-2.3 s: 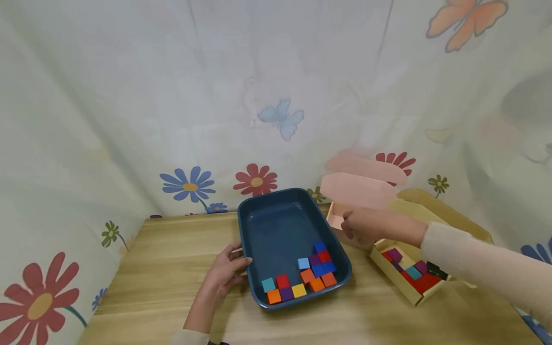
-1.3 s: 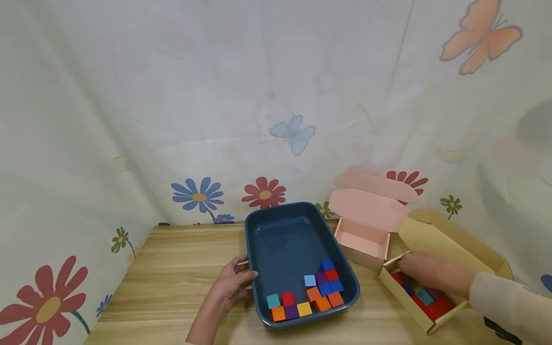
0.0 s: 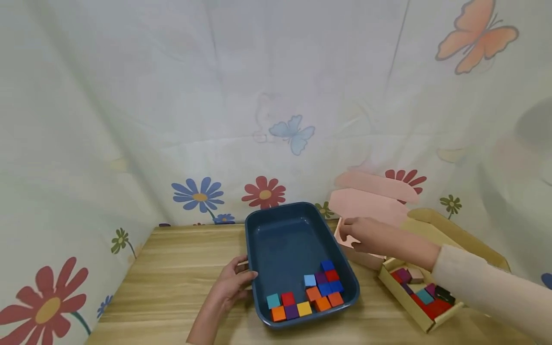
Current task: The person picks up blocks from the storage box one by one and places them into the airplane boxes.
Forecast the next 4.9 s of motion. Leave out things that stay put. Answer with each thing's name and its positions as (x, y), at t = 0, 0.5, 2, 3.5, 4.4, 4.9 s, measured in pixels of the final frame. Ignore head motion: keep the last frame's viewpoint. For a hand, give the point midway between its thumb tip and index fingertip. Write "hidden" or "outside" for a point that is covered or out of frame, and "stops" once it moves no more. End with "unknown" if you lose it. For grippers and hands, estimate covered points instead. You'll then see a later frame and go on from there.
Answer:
red block: (288, 299) (288, 299) (283, 293) (337, 251) hidden hidden
right hand: (340, 243) (282, 281) (277, 297) (329, 255) unknown

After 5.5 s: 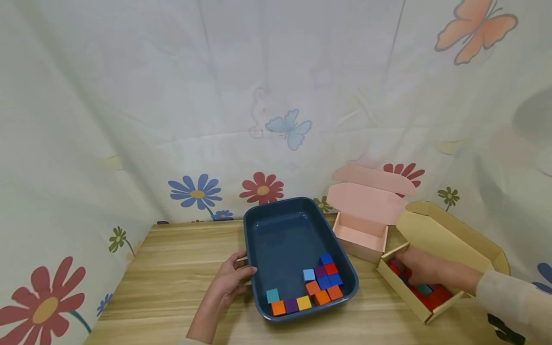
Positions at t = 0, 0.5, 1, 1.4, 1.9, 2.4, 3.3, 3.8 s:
teal block: (273, 296) (273, 296) (273, 296) (273, 296) (273, 296) (273, 296) (278, 283) (280, 275)

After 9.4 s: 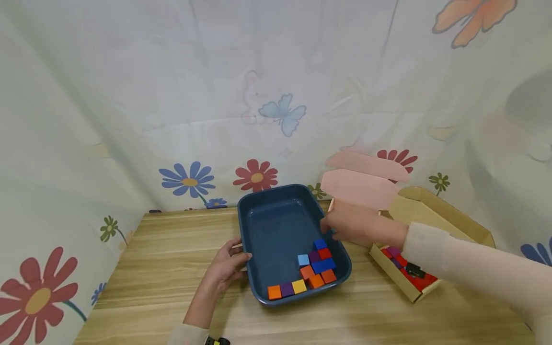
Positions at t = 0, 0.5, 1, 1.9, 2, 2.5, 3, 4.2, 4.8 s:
orange block: (274, 292) (274, 292) (272, 292) (274, 274) (279, 265) (312, 220) (339, 203) (371, 229) (366, 238)
right hand: (321, 235) (267, 283) (267, 292) (268, 274) (273, 265) (305, 222) (332, 206) (357, 234) (352, 235)

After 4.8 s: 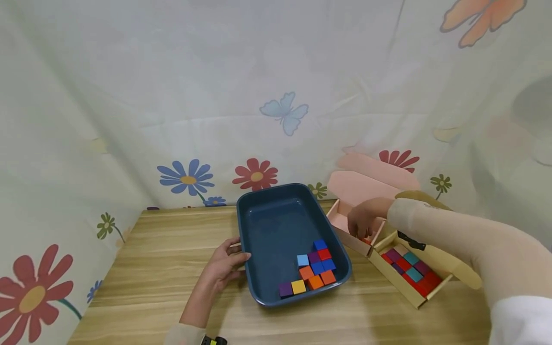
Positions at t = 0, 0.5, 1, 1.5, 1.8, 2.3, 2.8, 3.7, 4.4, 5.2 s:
purple block: (285, 289) (285, 289) (285, 289) hidden hidden hidden (287, 267) (328, 216) (345, 213) (356, 234)
right hand: (352, 236) (314, 217) (283, 270) (273, 293) (277, 292) (277, 290) (281, 270) (319, 220) (337, 214) (341, 235)

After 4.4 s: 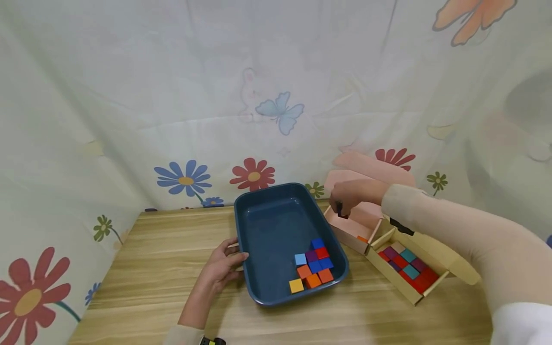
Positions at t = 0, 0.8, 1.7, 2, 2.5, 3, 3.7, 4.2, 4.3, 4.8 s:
purple block: (342, 211) (353, 232) stops
yellow block: (296, 286) (296, 286) (296, 286) (296, 286) (296, 286) hidden hidden (294, 280) (293, 278) (292, 259)
right hand: (334, 212) (338, 233) (325, 212) (301, 229) (293, 284) (292, 287) (290, 285) (287, 279) (287, 278) (285, 259)

